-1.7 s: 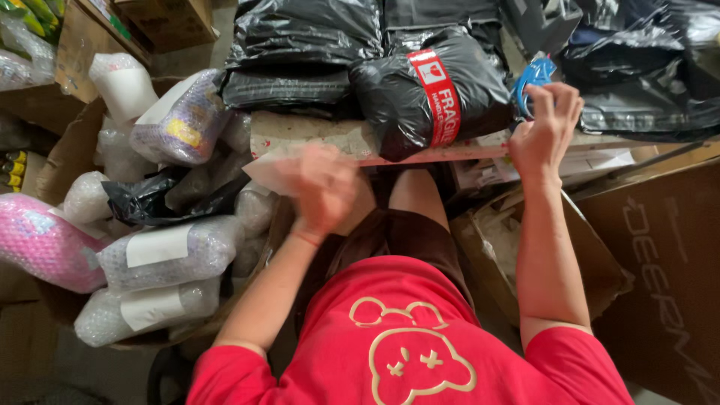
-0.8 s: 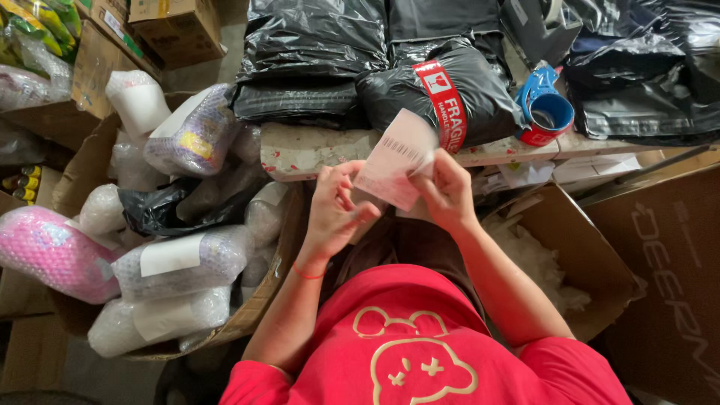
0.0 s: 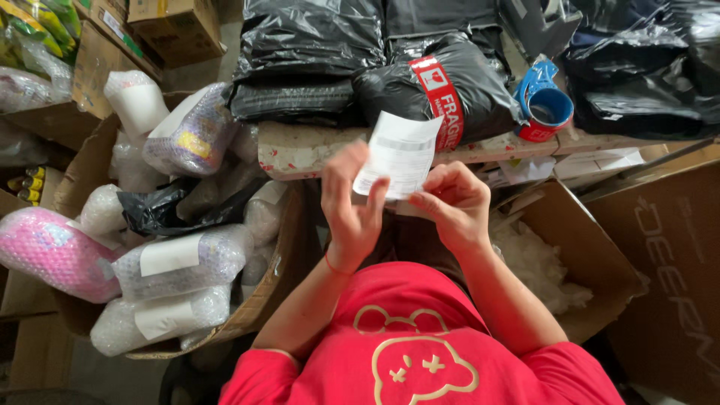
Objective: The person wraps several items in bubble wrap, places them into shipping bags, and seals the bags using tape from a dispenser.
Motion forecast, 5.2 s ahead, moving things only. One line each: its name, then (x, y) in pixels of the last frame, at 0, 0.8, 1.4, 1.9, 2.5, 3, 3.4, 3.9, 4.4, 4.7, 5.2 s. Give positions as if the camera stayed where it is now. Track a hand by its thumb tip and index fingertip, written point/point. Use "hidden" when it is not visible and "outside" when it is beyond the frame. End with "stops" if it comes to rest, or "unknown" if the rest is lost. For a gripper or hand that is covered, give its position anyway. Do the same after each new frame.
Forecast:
black parcel with fragile tape: (436, 96) (436, 96) (436, 96) (436, 96) (436, 96) (456, 103) (466, 130) (523, 185) hidden hidden hidden
white shipping label: (398, 155) (449, 163) (422, 167) (439, 80) (441, 83) (435, 91) (425, 149) (587, 154) hidden hidden hidden
white label backing paper: hidden hidden hidden (472, 58) (675, 98) (520, 243) hidden hidden hidden hidden hidden
purple bubble-wrapped box: (191, 130) (191, 130) (191, 130) (191, 130) (191, 130) (191, 130) (191, 130) (191, 130) (188, 135) (165, 110) (372, 93)
white shipping label: (175, 115) (175, 115) (175, 115) (175, 115) (175, 115) (175, 115) (175, 115) (175, 115) (233, 112) (277, 110) (373, 105)
left hand: (385, 178)/(366, 158) (408, 197)/(407, 190) (381, 178)/(382, 178) (382, 101)/(379, 108) (465, 149)/(446, 88) (434, 73)/(421, 61) (399, 122)/(386, 115) (270, 150)/(284, 169) (222, 163)/(188, 118) (182, 145)/(138, 110) (355, 159)/(355, 153)
right hand: (415, 196)/(430, 188) (424, 199)/(424, 186) (419, 205)/(423, 182) (498, 73)/(494, 70) (681, 142)/(681, 133) (526, 256)/(531, 255) (440, 180)/(454, 153) (486, 170)/(522, 72) (420, 122)/(423, 107) (402, 140)/(406, 127) (441, 111)/(446, 44)

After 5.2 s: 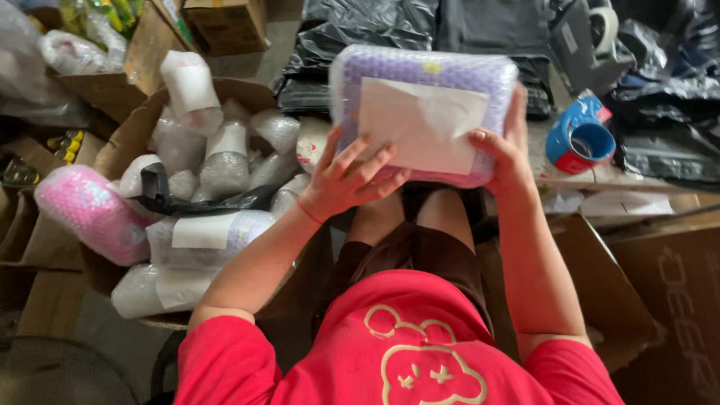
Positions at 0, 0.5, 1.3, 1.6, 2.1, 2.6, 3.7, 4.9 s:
purple bubble-wrapped box: (424, 115) (432, 128) (386, 126) (388, 137) (388, 135) (460, 128) stops
white shipping label: (422, 126) (427, 151) hidden hidden hidden (295, 273) (314, 203) (314, 203)
black plastic mailer bag: (366, 28) (366, 28) (366, 28) (366, 28) (366, 28) (366, 28) (349, 74) (355, 71)
left hand: (396, 173)/(400, 168) (432, 156)/(414, 115) (392, 171)/(395, 166) (393, 191)/(395, 190) (402, 189)/(403, 192) (272, 230)/(262, 227) (337, 105)/(332, 104) (298, 90)/(301, 76)
right hand: (487, 140)/(496, 80) (461, 150)/(509, 82) (401, 140)/(431, 72) (395, 161)/(433, 95) (396, 147)/(437, 96) (515, 119)/(514, 112) (518, 123)/(512, 121) (517, 131)/(513, 120)

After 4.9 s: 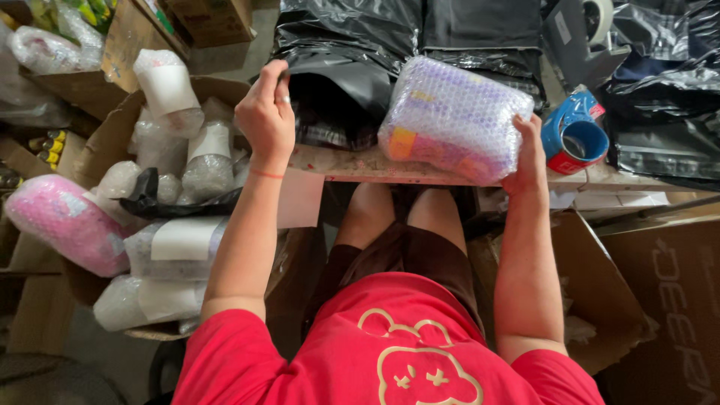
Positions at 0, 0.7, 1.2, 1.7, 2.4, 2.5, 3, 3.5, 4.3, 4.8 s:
purple bubble-wrapped box: (456, 119) (376, 212) (403, 172) (413, 155) (485, 149) (479, 158) (472, 177) (485, 168) hidden hidden
black plastic mailer bag: (343, 62) (348, 77) (348, 78) (355, 87) (446, 76) (437, 80) (474, 96) (491, 94) (500, 110) (474, 118)
left hand: (283, 83)/(285, 68) (314, 133)/(320, 106) (329, 169)/(310, 111) (346, 180)/(359, 123) (404, 195)/(437, 160) (401, 196)/(431, 157) (408, 200)/(415, 165) (403, 187)/(414, 147) (400, 207)/(426, 187) (401, 201)/(405, 170)
right hand: (522, 120)/(518, 106) (448, 166)/(426, 165) (450, 163)/(427, 158) (472, 158)/(455, 146) (508, 171)/(524, 153) (523, 168)/(508, 144) (517, 162)/(512, 140) (499, 167)/(529, 154) (488, 121)/(493, 100) (490, 117)/(488, 97)

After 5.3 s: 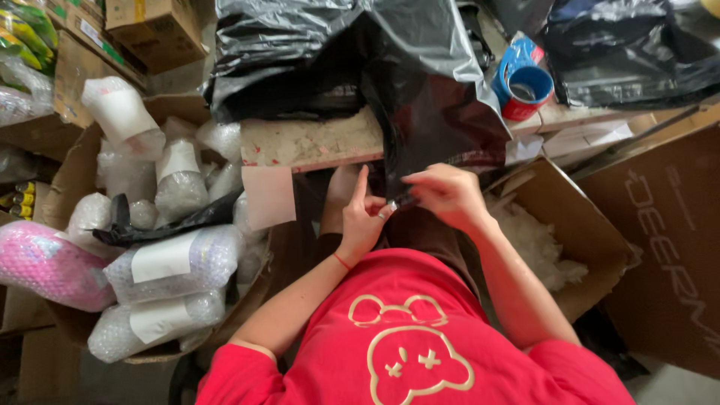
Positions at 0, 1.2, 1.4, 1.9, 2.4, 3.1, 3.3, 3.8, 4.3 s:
black plastic mailer bag: (433, 101) (424, 92) (422, 95) (412, 72) (410, 83) (419, 67) (415, 70) (422, 64) (413, 77)
left hand: (391, 208)/(363, 167) (389, 152)/(405, 126) (386, 159)/(407, 130) (371, 130)/(381, 110) (365, 104)/(365, 105) (407, 73)/(374, 44) (403, 64)/(371, 35) (400, 48)/(405, 43) (437, 94)/(425, 64)
right hand: (422, 186)/(417, 177) (565, 230)/(577, 201) (502, 199)/(522, 157) (476, 115)/(478, 107) (459, 74)/(456, 88) (479, 117)/(493, 95) (485, 123)/(509, 79) (563, 25)/(562, 6) unknown

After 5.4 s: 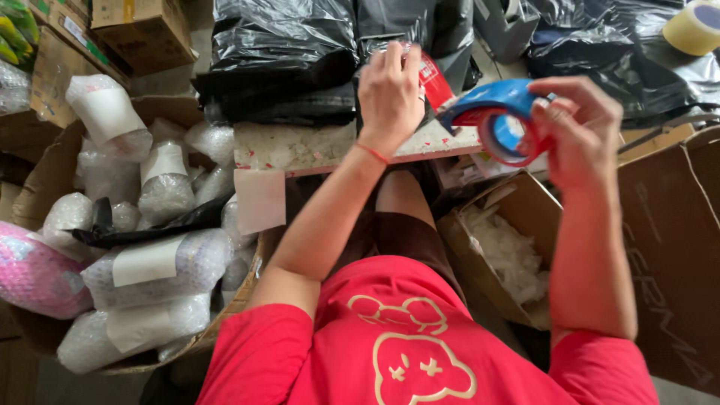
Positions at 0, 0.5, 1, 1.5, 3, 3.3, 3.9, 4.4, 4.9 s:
blue tape dispenser with red tape: (501, 118) (456, 143) (471, 165) (456, 49) (491, 95) (499, 92) stops
white shipping label: (260, 199) (260, 199) (260, 199) (260, 199) (260, 199) (268, 203) (397, 131) (393, 119) (444, 134)
black plastic mailer bag: (422, 62) (402, 79) (413, 88) (426, 77) (380, 63) (393, 47) stops
left hand: (411, 75)/(410, 40) (388, 91)/(389, 37) (372, 79)/(380, 61) (413, 101)/(386, 54) (383, 119)/(382, 72) (263, 173)/(217, 153) (363, 170)/(352, 138) (383, 148)/(362, 111) (405, 175)/(407, 166)
right hand: (538, 102)/(534, 85) (483, 155)/(482, 137) (478, 184)/(488, 162) (455, 34)/(463, 18) (467, 130)/(475, 102) (441, 132)/(447, 122) (398, 175)/(391, 167) (413, 174)/(423, 168) (421, 180)/(420, 169)

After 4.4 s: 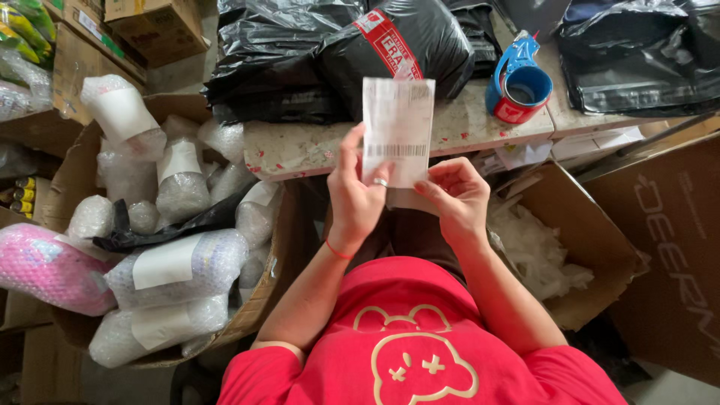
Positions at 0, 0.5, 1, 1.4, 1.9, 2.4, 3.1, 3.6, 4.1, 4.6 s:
white shipping label: (397, 133) (449, 152) (448, 161) (405, 170) (426, 68) (425, 41) (404, 35) (408, 89) (318, 248) hidden
black plastic mailer bag: (394, 54) (394, 54) (394, 54) (394, 54) (394, 54) (394, 54) (426, 51) (416, 96) (291, 207) hidden
white label backing paper: hidden hidden hidden (453, 144) (452, 69) (451, 66) (519, 250) hidden hidden hidden
left hand: (389, 160)/(365, 123) (410, 190)/(412, 181) (411, 199)/(411, 186) (366, 153)/(369, 155) (380, 71)/(379, 63) (400, 53)/(397, 45) (433, 112)/(451, 42) (366, 63)/(358, 55) (262, 150)/(269, 152) (125, 211)/(101, 212)
right hand: (422, 184)/(432, 178) (428, 191)/(428, 180) (429, 193)/(431, 184) (430, 198)/(437, 180) (457, 120)/(462, 120) (454, 104)/(449, 91) (524, 272)/(526, 267) (445, 170)/(449, 152) (367, 234)/(376, 154) (475, 74)/(487, 59)

